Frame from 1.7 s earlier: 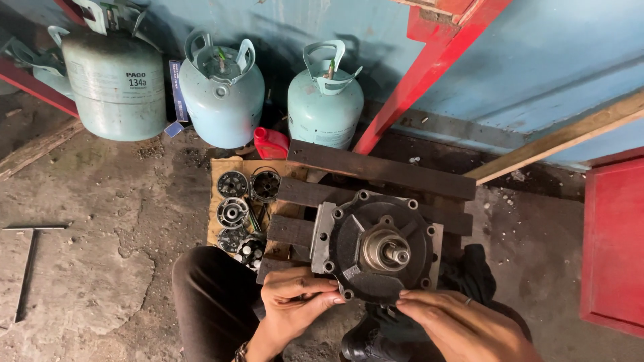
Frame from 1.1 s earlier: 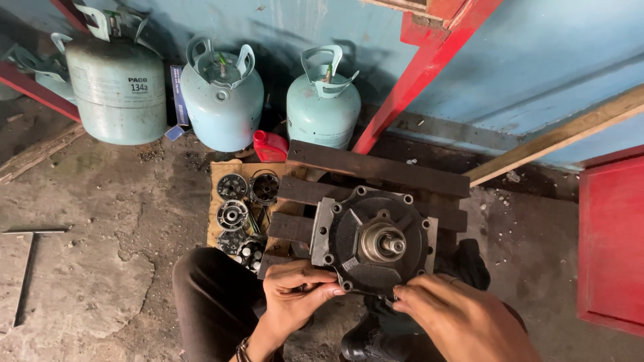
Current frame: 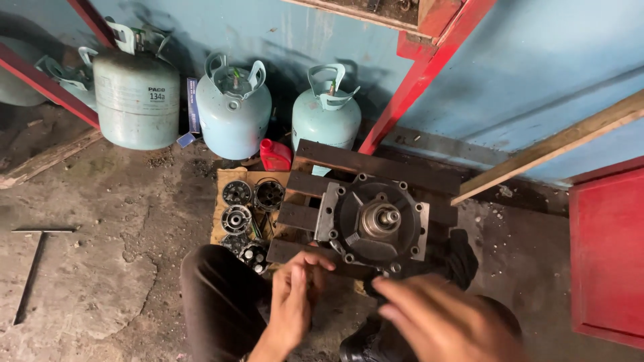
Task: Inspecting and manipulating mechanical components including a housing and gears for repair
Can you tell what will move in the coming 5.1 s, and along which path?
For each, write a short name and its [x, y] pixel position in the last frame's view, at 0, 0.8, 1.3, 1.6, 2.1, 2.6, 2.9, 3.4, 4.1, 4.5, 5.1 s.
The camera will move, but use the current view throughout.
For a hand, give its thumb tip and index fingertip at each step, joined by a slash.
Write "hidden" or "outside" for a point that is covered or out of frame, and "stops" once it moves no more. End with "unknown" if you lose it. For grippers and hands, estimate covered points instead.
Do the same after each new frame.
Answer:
small steel bolt: hidden hidden [369, 277] [354, 257] [345, 261] [346, 266] [345, 264] [347, 269] [345, 267] [349, 266] [357, 263]
left hand: [299, 265]/[335, 267] [326, 321]/[357, 292] [328, 279]/[347, 280] [347, 279]/[345, 262] [347, 273]/[343, 267] [349, 273]/[343, 266] [347, 272]/[344, 265] [348, 273]/[346, 266] [348, 273]/[347, 265] [346, 273]/[347, 265] [323, 281]/[337, 295]
right hand: [392, 315]/[383, 282] [354, 339]/[345, 328] [384, 296]/[376, 275] [376, 275]/[363, 256] [369, 281]/[354, 265] [374, 291]/[355, 266] [370, 289]/[351, 262] [363, 286]/[356, 266] [366, 279]/[366, 276] [345, 263]/[366, 275] [377, 326]/[385, 306]

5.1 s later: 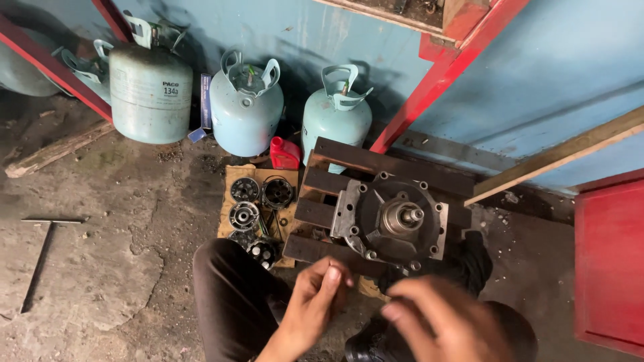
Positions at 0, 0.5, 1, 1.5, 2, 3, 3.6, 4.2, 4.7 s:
small steel bolt: hidden hidden hidden hidden [395, 358] [462, 280] [438, 246] [433, 242] [431, 240]
left hand: [340, 269]/[352, 285] [354, 299]/[376, 289] [362, 302]/[380, 294] [371, 307]/[387, 314] [383, 313]/[389, 326] [348, 276]/[357, 272] [306, 208]/[321, 208] [312, 201]/[322, 202] [313, 201]/[323, 200]
right hand: [393, 313]/[401, 294] [361, 337]/[356, 315] [375, 338]/[372, 331] [383, 347]/[381, 339] outside/[395, 349] [465, 283]/[459, 265] [446, 245]/[436, 244] [442, 245]/[439, 254] [438, 241]/[440, 248]

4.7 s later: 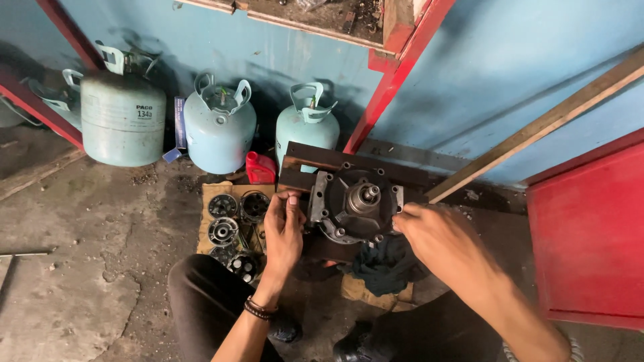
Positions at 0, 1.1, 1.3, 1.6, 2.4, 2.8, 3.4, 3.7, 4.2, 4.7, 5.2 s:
small steel bolt: hidden hidden hidden hidden hidden hidden [424, 219] [406, 179] [397, 183] stops
left hand: [291, 197]/[300, 197] [290, 195]/[301, 196] [290, 197]/[302, 198] [278, 227]/[308, 229] [318, 289]/[359, 260] [324, 280]/[365, 275] [289, 225]/[312, 234] [279, 196]/[299, 205] [289, 194]/[305, 203] stops
right hand: [401, 224]/[404, 230] [394, 201]/[416, 234] [425, 185]/[435, 233] [404, 270]/[408, 273] [357, 312]/[353, 296] [354, 326]/[353, 312] [428, 229]/[422, 210] [415, 186]/[407, 176] [405, 186]/[398, 179] [402, 186]/[396, 186] [397, 185]/[399, 188]

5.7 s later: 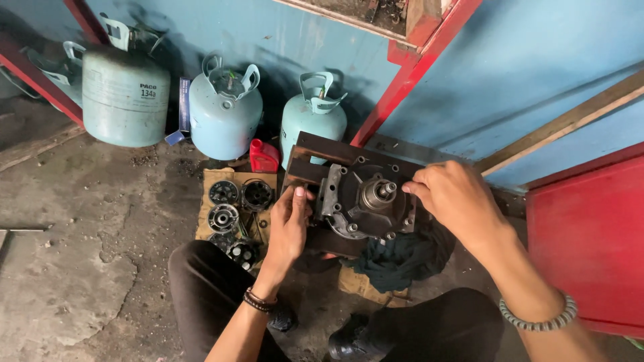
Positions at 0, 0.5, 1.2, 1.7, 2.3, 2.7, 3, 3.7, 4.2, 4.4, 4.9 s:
small steel bolt: hidden hidden hidden hidden [323, 284] [354, 283] [417, 237] [410, 155] [396, 164] stops
handful of steel bolts: hidden hidden hidden [315, 262] [319, 277] hidden hidden hidden hidden hidden [297, 193]
left hand: [298, 189]/[314, 201] [299, 189]/[314, 202] [299, 190]/[314, 203] [285, 227]/[324, 232] [300, 248]/[331, 244] [309, 248]/[322, 251] [299, 239]/[314, 251] [299, 171]/[313, 181] [299, 174]/[314, 182] [286, 172]/[310, 177] [268, 168]/[302, 163]
right hand: [409, 188]/[418, 191] [407, 182]/[422, 191] [432, 164]/[446, 191] [336, 295]/[333, 275] [331, 296]/[332, 277] [363, 297]/[357, 285] [420, 246]/[407, 238] [410, 165]/[404, 161] [404, 166]/[395, 168] [400, 169]/[395, 169] [402, 167]/[395, 161]

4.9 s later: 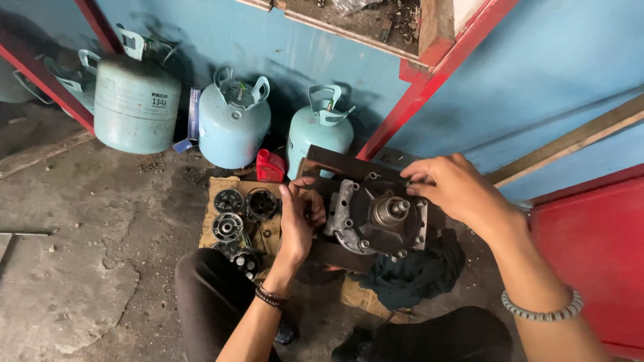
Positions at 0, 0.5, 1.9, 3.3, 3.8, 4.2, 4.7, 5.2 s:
small steel bolt: hidden hidden hidden hidden hidden [308, 267] [331, 272] [359, 278]
handful of steel bolts: [307, 209] [308, 209] [309, 207] hidden [303, 230] [302, 262] hidden hidden
left hand: [279, 184]/[312, 180] [283, 183]/[315, 182] [288, 185]/[313, 185] [309, 190]/[308, 182] [298, 212]/[307, 196] [266, 233]/[307, 214] [282, 259]/[301, 244] [287, 238]/[288, 220]
right hand: [412, 188]/[405, 181] [410, 187]/[401, 185] [392, 173]/[401, 178] [480, 149]/[478, 187] [420, 244]/[422, 248] [320, 282]/[316, 270] [303, 293]/[296, 284] [365, 279]/[357, 268]

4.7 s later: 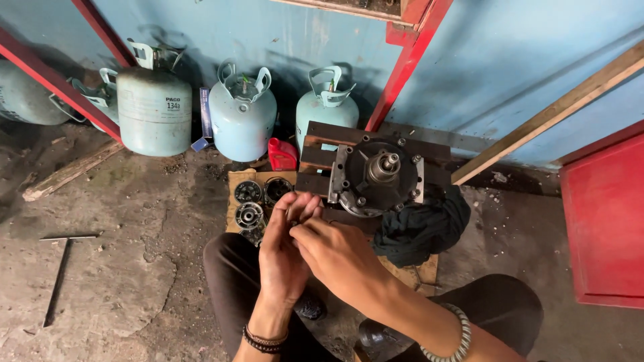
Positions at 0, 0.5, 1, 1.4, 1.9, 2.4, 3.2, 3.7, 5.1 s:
small steel bolt: [319, 209] [340, 206] [352, 129] [348, 132] hidden hidden hidden [361, 137] hidden
left hand: [280, 210]/[296, 195] [289, 198]/[288, 182] [294, 168]/[301, 165] [296, 168]/[304, 168] [294, 168]/[303, 167] [295, 169]/[303, 169] [281, 172]/[289, 167] [264, 235]/[292, 224] [321, 180]/[315, 174]
right hand: [303, 240]/[296, 232] [352, 212]/[344, 205] [363, 127]/[356, 129] [354, 134]/[351, 135] [354, 137]/[362, 130] [352, 132]/[362, 130] [334, 92]/[361, 112] [303, 261]/[293, 248] [347, 146]/[343, 141]

